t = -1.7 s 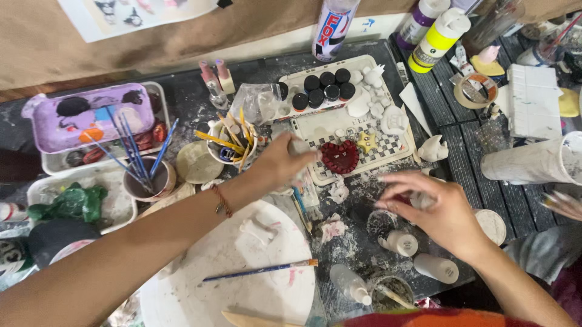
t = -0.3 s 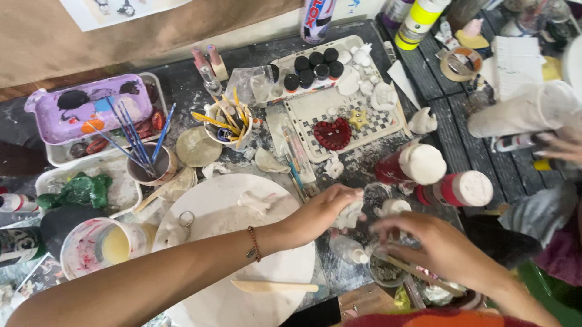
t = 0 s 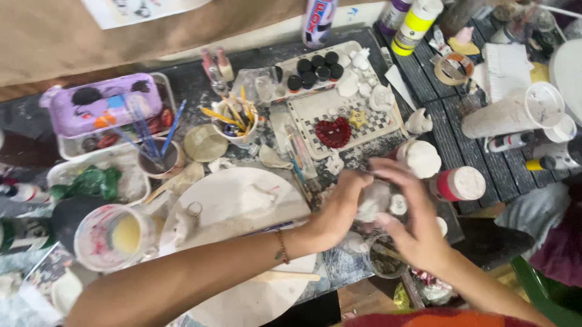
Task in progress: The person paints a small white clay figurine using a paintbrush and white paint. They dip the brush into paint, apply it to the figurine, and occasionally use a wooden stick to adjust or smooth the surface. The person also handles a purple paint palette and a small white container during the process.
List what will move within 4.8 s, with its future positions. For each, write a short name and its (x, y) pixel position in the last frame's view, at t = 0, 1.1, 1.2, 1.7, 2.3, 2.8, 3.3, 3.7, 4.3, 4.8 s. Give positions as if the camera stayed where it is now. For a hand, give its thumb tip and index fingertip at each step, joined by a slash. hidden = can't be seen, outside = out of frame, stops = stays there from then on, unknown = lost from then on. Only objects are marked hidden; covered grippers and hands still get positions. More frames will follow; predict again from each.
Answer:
white clay bear figurine: hidden (106, 316) (106, 316) (106, 316) (106, 316) (106, 316) (106, 316) (106, 316) (106, 316) (117, 323)
grey-white lump of clay: (373, 200) (316, 184) (314, 164) (314, 118) (329, 115) (298, 107) (297, 114) stops
left hand: (362, 182)/(371, 183) (323, 161)/(336, 147) (305, 136)/(325, 144) (285, 93)/(321, 102) (272, 99)/(285, 96) (274, 106)/(285, 101) (248, 226)/(250, 190) outside/(91, 317) (129, 317)/(84, 301) outside
right hand: (377, 214)/(381, 178) (318, 202)/(321, 98) (297, 218)/(305, 125) (316, 112)/(310, 89) (322, 88)/(317, 93) (307, 118)/(297, 100) (268, 182)/(259, 171) (205, 300)/(189, 286) (164, 322)/(144, 308) (162, 320)/(151, 295)

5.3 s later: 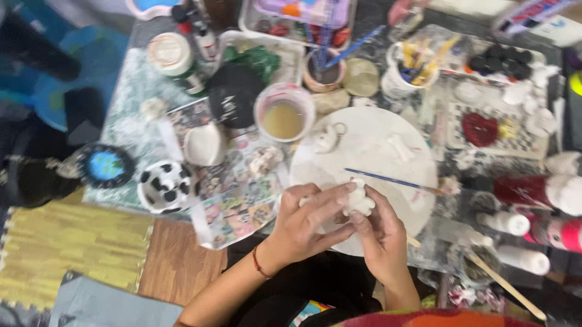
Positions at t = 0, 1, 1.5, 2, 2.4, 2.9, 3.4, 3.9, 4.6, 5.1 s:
white clay bear figurine: (358, 199) (334, 183) (296, 181) (275, 115) (478, 96) (517, 112) (535, 110) (523, 93) (510, 84) (510, 81)
blue-handled paintbrush: (393, 180) (385, 176) (343, 123) (446, 86) outside (575, 222) outside (559, 238) (545, 205) (558, 208)
left hand: (354, 228)/(340, 192) (340, 201)/(337, 173) (298, 187)/(299, 177) (260, 128)/(268, 83) (456, 90)/(518, 45) (508, 119)/(563, 72) (528, 119)/(577, 78) (512, 97)/(562, 49) (496, 79)/(549, 31) (493, 73)/(548, 31)
right hand: (355, 217)/(361, 187) (410, 194)/(416, 180) (338, 139)/(340, 127) (416, 95)/(410, 92) outside outside outside (572, 228)/(543, 196) (560, 199)/(523, 184) (575, 206)/(546, 181)

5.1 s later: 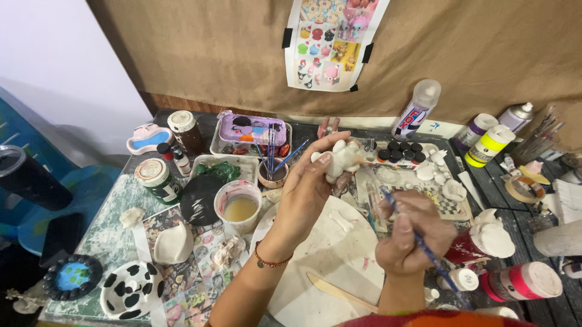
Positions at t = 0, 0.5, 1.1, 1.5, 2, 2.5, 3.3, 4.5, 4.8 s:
blue-handled paintbrush: (414, 232) (436, 238) (418, 236) (424, 235) (413, 233) (396, 232) (414, 227) (433, 235) (436, 233)
left hand: (327, 155)/(346, 136) (331, 158)/(348, 139) (333, 161)/(345, 139) (348, 169)/(352, 137) (341, 167)/(351, 139) (337, 165)/(348, 141) (333, 158)/(350, 141) (328, 158)/(349, 143) (328, 158)/(348, 144)
right hand: (399, 219)/(396, 214) (422, 220)/(425, 212) (407, 213)/(418, 211) (405, 211)/(416, 206) (406, 212)/(412, 207) (388, 216)/(398, 211) (399, 207)/(383, 204) (420, 204)/(415, 205) (418, 201)/(419, 204)

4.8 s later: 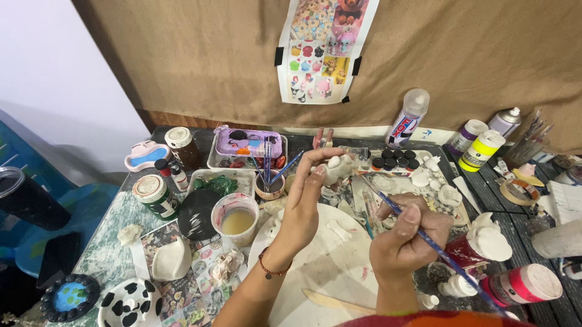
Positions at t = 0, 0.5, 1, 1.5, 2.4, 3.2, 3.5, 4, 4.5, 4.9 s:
white clay bear figurine: (337, 169) (348, 172) (342, 173) (338, 170) (318, 173) (245, 152) (268, 147) (321, 163) (331, 161) (336, 162)
blue-handled paintbrush: (427, 240) (427, 241) (419, 244) (409, 251) (403, 243) (274, 200) (354, 185) (397, 230) (405, 248) (405, 236)
left hand: (320, 169)/(339, 154) (341, 177)/(355, 159) (330, 173)/(344, 152) (319, 167)/(338, 151) (296, 167)/(317, 150) (240, 155)/(245, 140) (257, 153)/(269, 134) (307, 170)/(324, 146) (319, 175)/(330, 142) (324, 176)/(335, 142)
right hand: (408, 208)/(410, 211) (412, 214)/(411, 216) (407, 215)/(410, 220) (395, 226)/(382, 222) (378, 217)/(380, 217) (270, 204)/(271, 203) (356, 182)/(351, 185) (398, 237)/(398, 222) (402, 239)/(395, 224) (402, 242)/(397, 226)

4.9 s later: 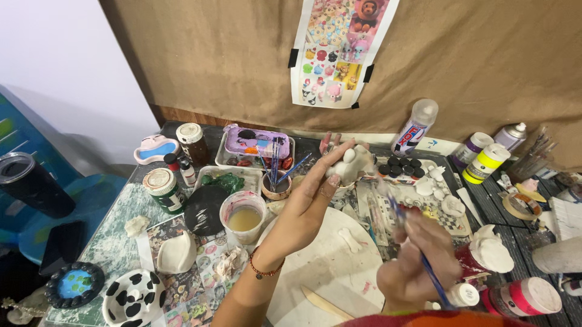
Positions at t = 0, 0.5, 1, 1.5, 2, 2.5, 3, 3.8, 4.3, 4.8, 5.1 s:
white clay bear figurine: (350, 164) (353, 163) (352, 163) (356, 163) (368, 164) (379, 169) (368, 165) (357, 161) (359, 163) (360, 171) (362, 181)
blue-handled paintbrush: (414, 241) (408, 259) (406, 253) (434, 245) (452, 246) (453, 229) (431, 229) (418, 245) (439, 244) (463, 212) (460, 216)
left hand: (338, 178)/(351, 146) (338, 175)/(351, 146) (337, 173)/(348, 144) (338, 171)/(351, 144) (349, 176)/(359, 146) (357, 180)/(372, 150) (349, 177)/(362, 147) (338, 170)/(353, 142) (337, 169)/(352, 140) (344, 176)/(364, 147) (361, 207)/(375, 155)
right hand: (411, 246)/(406, 231) (408, 249)/(405, 234) (399, 246)/(398, 232) (437, 242)/(424, 226) (448, 226)/(423, 224) (446, 210)/(436, 210) (432, 227)/(417, 223) (413, 229)/(409, 218) (427, 232)/(419, 219) (476, 214)/(457, 209) (463, 214)/(448, 208)

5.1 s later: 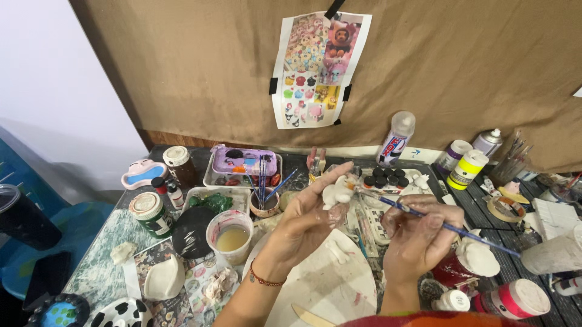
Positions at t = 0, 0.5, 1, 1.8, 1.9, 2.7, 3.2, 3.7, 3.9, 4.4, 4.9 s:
white clay bear figurine: (338, 192) (341, 196) (333, 201) (320, 198) (320, 196) (316, 197) (315, 198) (297, 193) (249, 166) (219, 158) (233, 167)
blue-handled paintbrush: (435, 221) (426, 253) (424, 264) (380, 256) (392, 258) (393, 261) (373, 258) (394, 239) (348, 202) (261, 189) (335, 193)
left hand: (338, 218)/(350, 166) (343, 213)/(356, 172) (328, 219)/(349, 175) (308, 189)/(351, 195) (306, 188)/(350, 195) (296, 184)/(336, 199) (297, 188)/(336, 197) (286, 188)/(315, 187) (254, 173)/(259, 161) (223, 159)/(228, 153) (215, 159)/(255, 166)
right hand: (437, 218)/(425, 213) (457, 258)/(454, 248) (429, 261)/(404, 249) (385, 256)/(377, 242) (395, 251)/(385, 239) (402, 264)/(388, 243) (380, 247)/(373, 232) (392, 237)/(386, 224) (333, 206)/(337, 201) (243, 218)/(248, 213) (312, 194)/(309, 194)

